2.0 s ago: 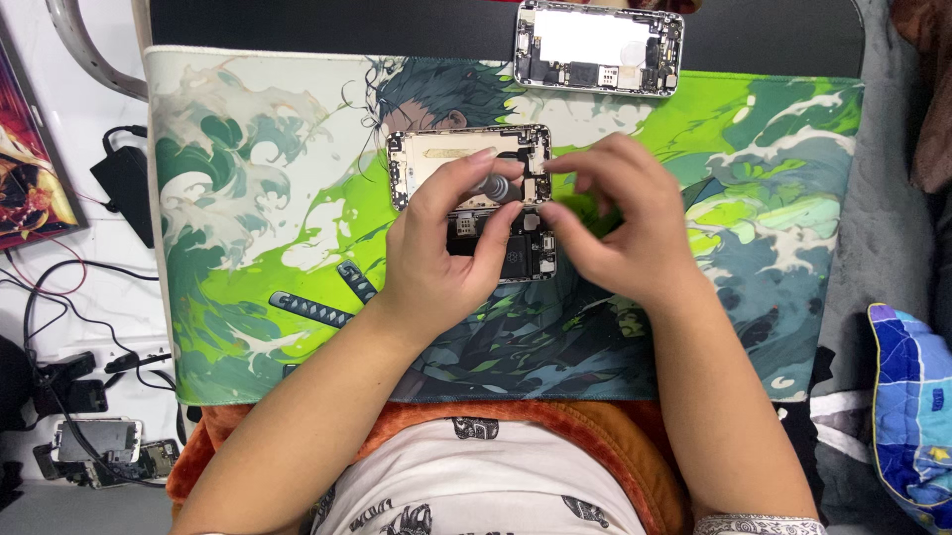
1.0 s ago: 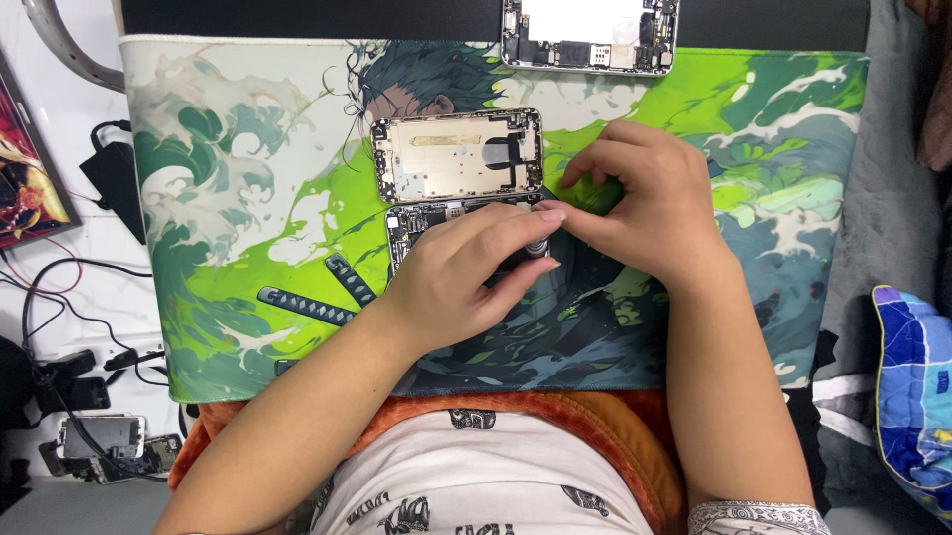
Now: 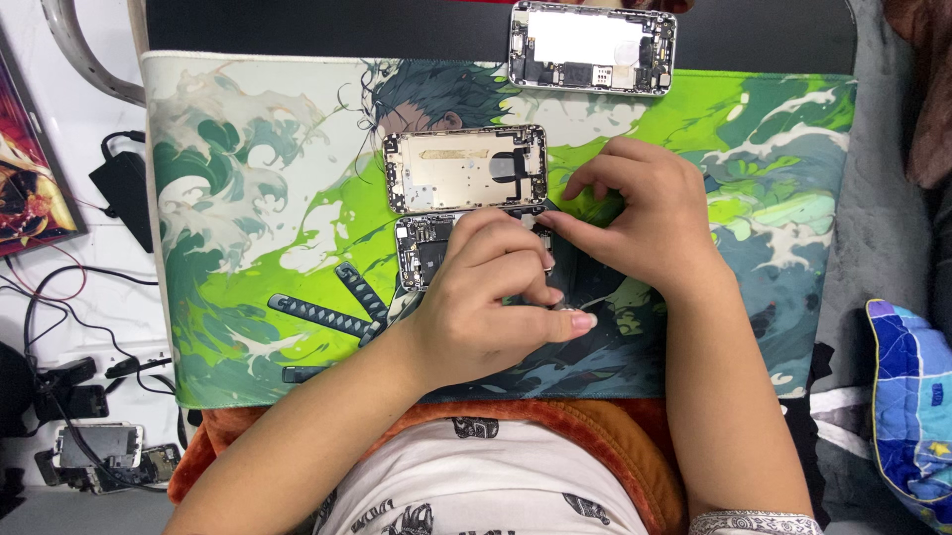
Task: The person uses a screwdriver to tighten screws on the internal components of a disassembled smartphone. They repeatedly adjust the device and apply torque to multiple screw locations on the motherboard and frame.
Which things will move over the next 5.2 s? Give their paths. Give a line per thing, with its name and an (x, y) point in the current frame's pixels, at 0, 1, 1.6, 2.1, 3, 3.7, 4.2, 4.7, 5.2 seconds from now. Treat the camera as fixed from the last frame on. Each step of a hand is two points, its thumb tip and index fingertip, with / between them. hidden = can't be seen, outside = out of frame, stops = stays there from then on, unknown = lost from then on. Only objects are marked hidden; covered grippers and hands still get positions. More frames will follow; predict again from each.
small gray precision screwdriver: hidden hidden (421, 147) (466, 153) (500, 191) (507, 205) (516, 219) hidden hidden
left hand: (574, 323)/(590, 330) (569, 324)/(599, 329) (446, 171)/(393, 117) (482, 178)/(456, 120) (516, 213)/(493, 160) (523, 229)/(511, 171) (532, 233)/(530, 184) (545, 266)/(553, 271) (550, 259)/(566, 268)
right hand: (553, 216)/(579, 196) (551, 218)/(577, 195) (550, 217)/(580, 196) (535, 210)/(551, 194) (526, 216)/(524, 197) (547, 218)/(579, 195) stops

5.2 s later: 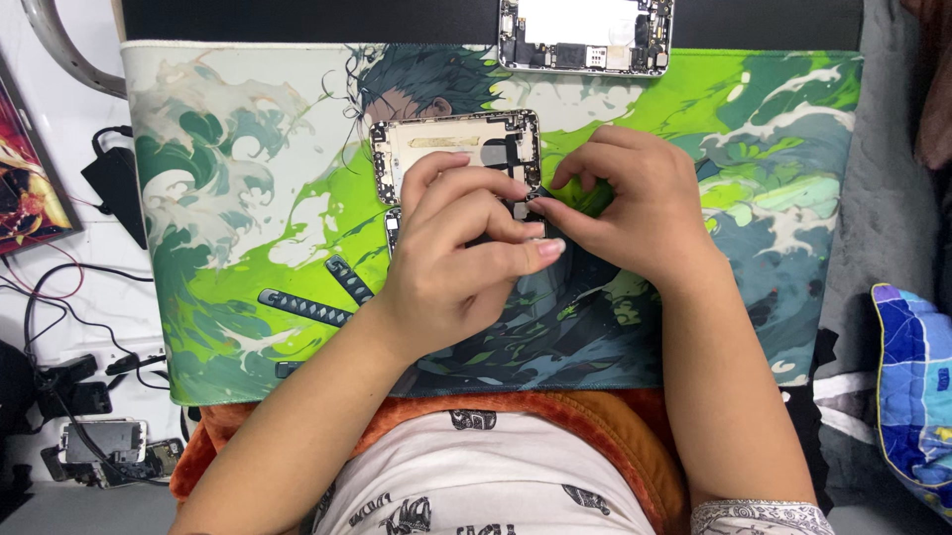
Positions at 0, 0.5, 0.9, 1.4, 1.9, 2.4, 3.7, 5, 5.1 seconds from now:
small gray precision screwdriver: hidden hidden (411, 131) (417, 123) (427, 138) (446, 152) (454, 164) (480, 178) hidden
left hand: (542, 248)/(557, 256) (526, 247)/(549, 251) (431, 156)/(382, 103) (432, 144)/(388, 90) (441, 159)/(404, 101) (469, 176)/(398, 107) (486, 189)/(420, 135) (504, 197)/(491, 140) (510, 207)/(508, 172)
right hand: (543, 201)/(568, 184) (543, 201)/(568, 184) (538, 204)/(566, 182) (540, 196)/(563, 184) (541, 195)/(563, 186) (512, 199)/(516, 187) (508, 201)/(517, 186) (540, 205)/(560, 182) (542, 203)/(559, 182)

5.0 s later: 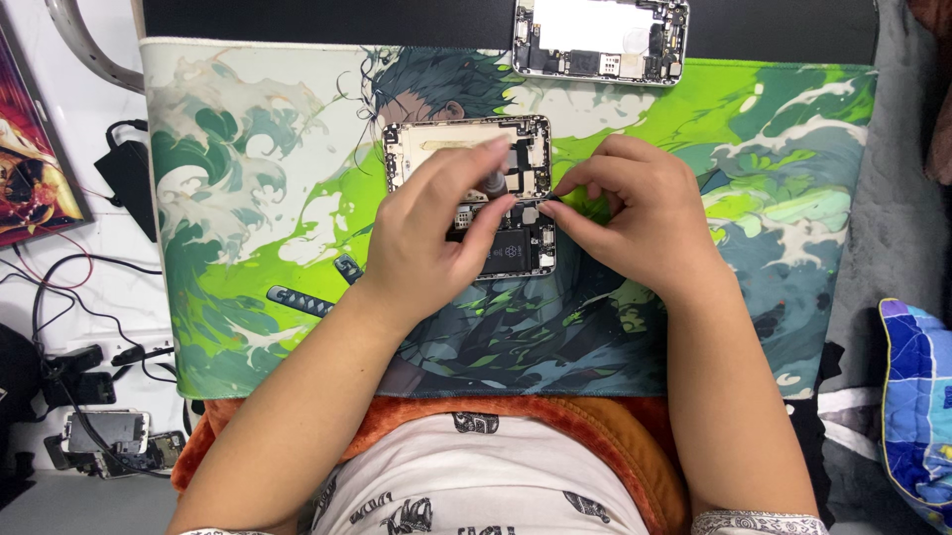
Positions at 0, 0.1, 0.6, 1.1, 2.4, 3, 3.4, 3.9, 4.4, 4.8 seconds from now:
small gray precision screwdriver: (492, 181) hidden hidden hidden (438, 121) (438, 128) (501, 174) stops
left hand: (515, 201)/(505, 144) (520, 211)/(521, 176) (510, 221)/(524, 223) (521, 220)/(525, 223) (454, 143)/(429, 95) (455, 149)/(423, 96) (515, 191)/(495, 138) (521, 196)/(502, 151) (522, 198)/(497, 148) (520, 199)/(495, 147)
right hand: (549, 210)/(570, 188) (551, 208)/(569, 187) (550, 206)/(568, 186) (553, 206)/(568, 185) (545, 198)/(563, 185) (529, 194)/(540, 179) (524, 202)/(530, 174) (528, 201)/(531, 184) stops

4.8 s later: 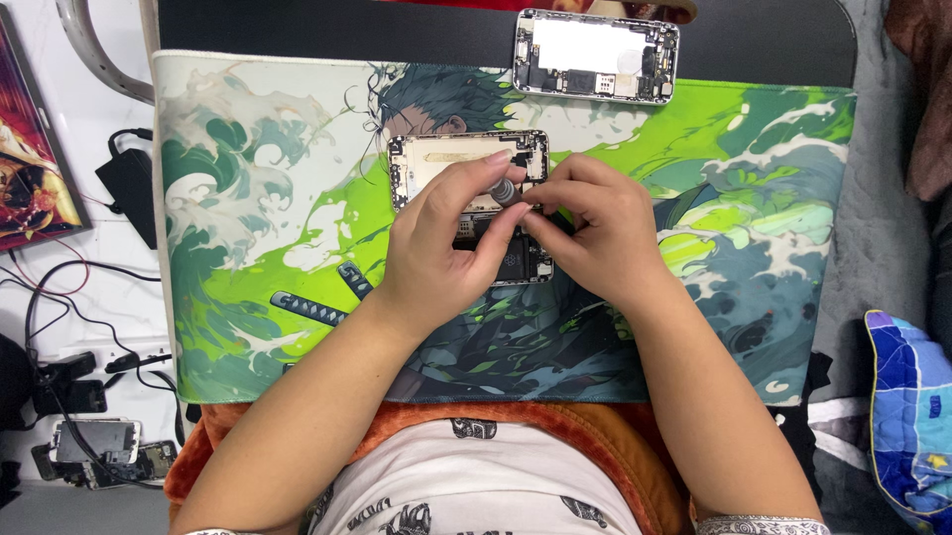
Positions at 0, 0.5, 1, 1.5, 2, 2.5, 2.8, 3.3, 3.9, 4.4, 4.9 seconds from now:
small gray precision screwdriver: (504, 192) (466, 178) (468, 181) (440, 168) (517, 225) (532, 217) (533, 217) (538, 219) hidden hidden hidden
left hand: (522, 210)/(500, 160) (490, 198)/(447, 143) (494, 196)/(451, 133) (472, 180)/(416, 122) (542, 244)/(516, 191) (561, 242)/(542, 181) (560, 242)/(548, 180) (562, 245)/(551, 184) (564, 267)/(561, 263) (574, 273)/(569, 269) (573, 281)/(558, 282)
right hand: (526, 217)/(526, 192) (557, 207)/(584, 198) (551, 213)/(579, 205) stops

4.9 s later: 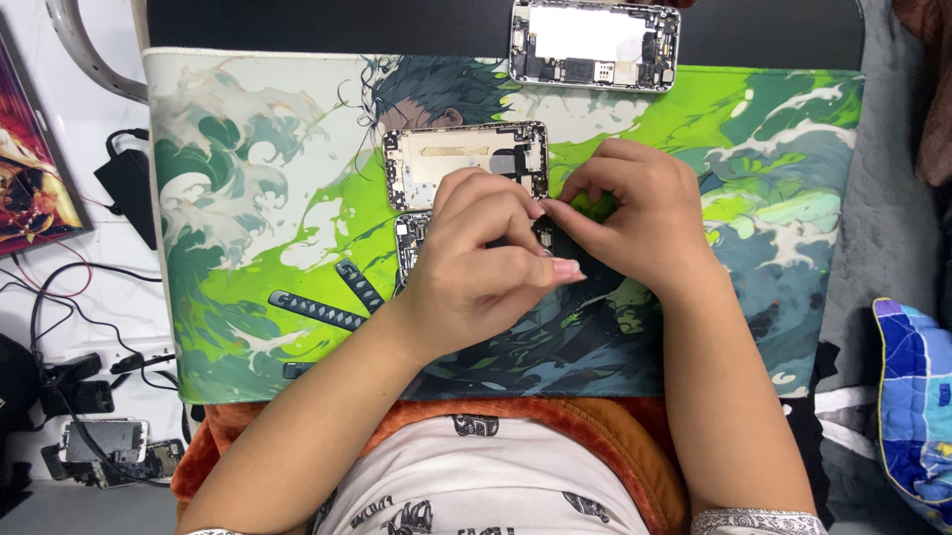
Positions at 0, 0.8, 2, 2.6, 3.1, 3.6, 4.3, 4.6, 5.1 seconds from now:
small gray precision screwdriver: hidden (528, 232) hidden hidden (509, 206) (457, 193) stops
left hand: (569, 277)/(553, 279) (536, 244)/(539, 207) (503, 280)/(564, 239) (537, 266)/(577, 235) (522, 230)/(503, 170) (474, 216)/(413, 154) (467, 211)/(440, 162) (471, 215)/(450, 164) (473, 217)/(443, 166)
right hand: (552, 206)/(576, 198) (557, 249)/(573, 211) (545, 263)/(569, 219) (554, 260)/(567, 208) (544, 260)/(569, 219) (549, 238)/(573, 216) stops

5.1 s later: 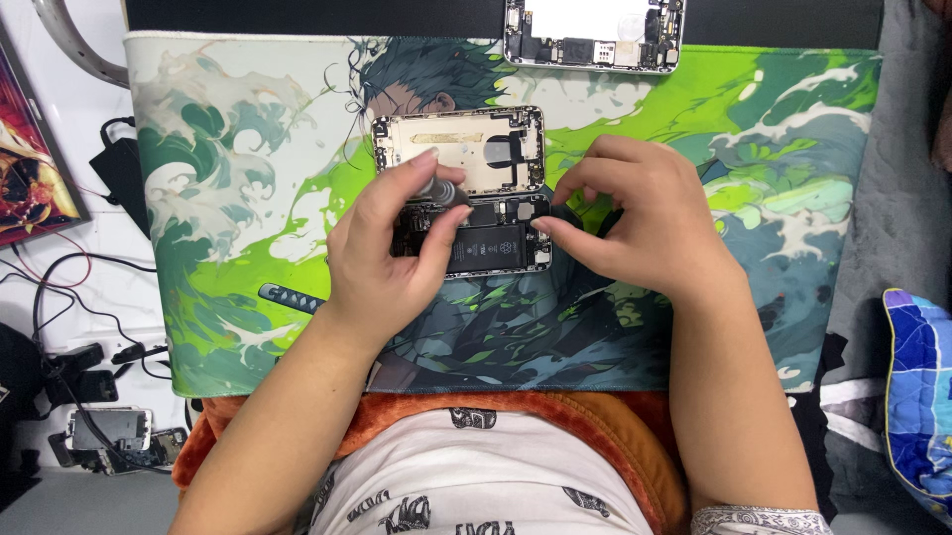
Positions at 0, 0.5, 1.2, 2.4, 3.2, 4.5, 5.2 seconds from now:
small gray precision screwdriver: (443, 192) (488, 222) (491, 224) (492, 223) (513, 242) hidden hidden
left hand: (463, 208)/(428, 156) (506, 238)/(479, 196) (511, 242)/(483, 196) (512, 240)/(487, 194) (531, 260)/(513, 215) (562, 326)/(561, 308) (561, 296)/(563, 303)
right hand: (543, 226)/(565, 204) (516, 246)/(520, 223) (520, 243)/(524, 230) (523, 241)/(521, 230) (553, 214)/(577, 195) stops

